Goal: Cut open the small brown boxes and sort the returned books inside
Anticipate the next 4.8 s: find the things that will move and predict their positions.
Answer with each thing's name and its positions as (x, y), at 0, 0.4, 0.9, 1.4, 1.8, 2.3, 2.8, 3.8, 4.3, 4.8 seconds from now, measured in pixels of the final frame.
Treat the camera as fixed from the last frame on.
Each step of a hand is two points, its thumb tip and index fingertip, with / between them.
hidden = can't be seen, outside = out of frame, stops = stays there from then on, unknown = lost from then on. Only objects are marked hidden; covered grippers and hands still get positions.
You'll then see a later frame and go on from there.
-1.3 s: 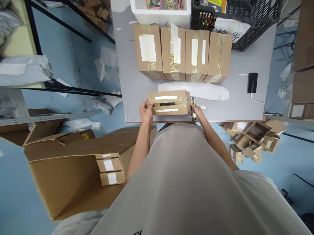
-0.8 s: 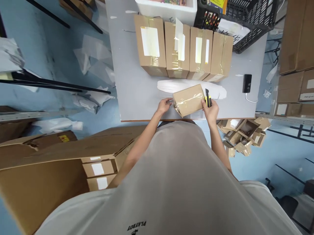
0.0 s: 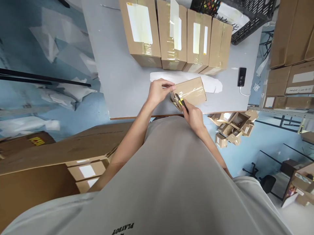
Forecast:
yellow and black utility knife: (182, 103) (180, 104) (179, 107) (184, 115) (212, 95) (208, 96) (208, 93) (205, 93) (206, 96) (207, 100)
left hand: (176, 88)/(174, 86) (176, 88)/(175, 86) (176, 88)/(175, 86) (177, 90)/(175, 88) (175, 103)/(174, 84) (171, 94)/(166, 82) (183, 90)/(184, 79) (199, 93)/(198, 85) (199, 94)/(200, 87) (200, 96)/(200, 88)
right hand: (184, 107)/(181, 100) (182, 107)/(181, 100) (182, 112)/(181, 105) (187, 121)/(185, 113) (204, 96)/(207, 96) (206, 92)/(204, 96) (207, 95)/(205, 89) (208, 97)/(205, 89) (209, 100)/(206, 94) (210, 106)/(208, 99)

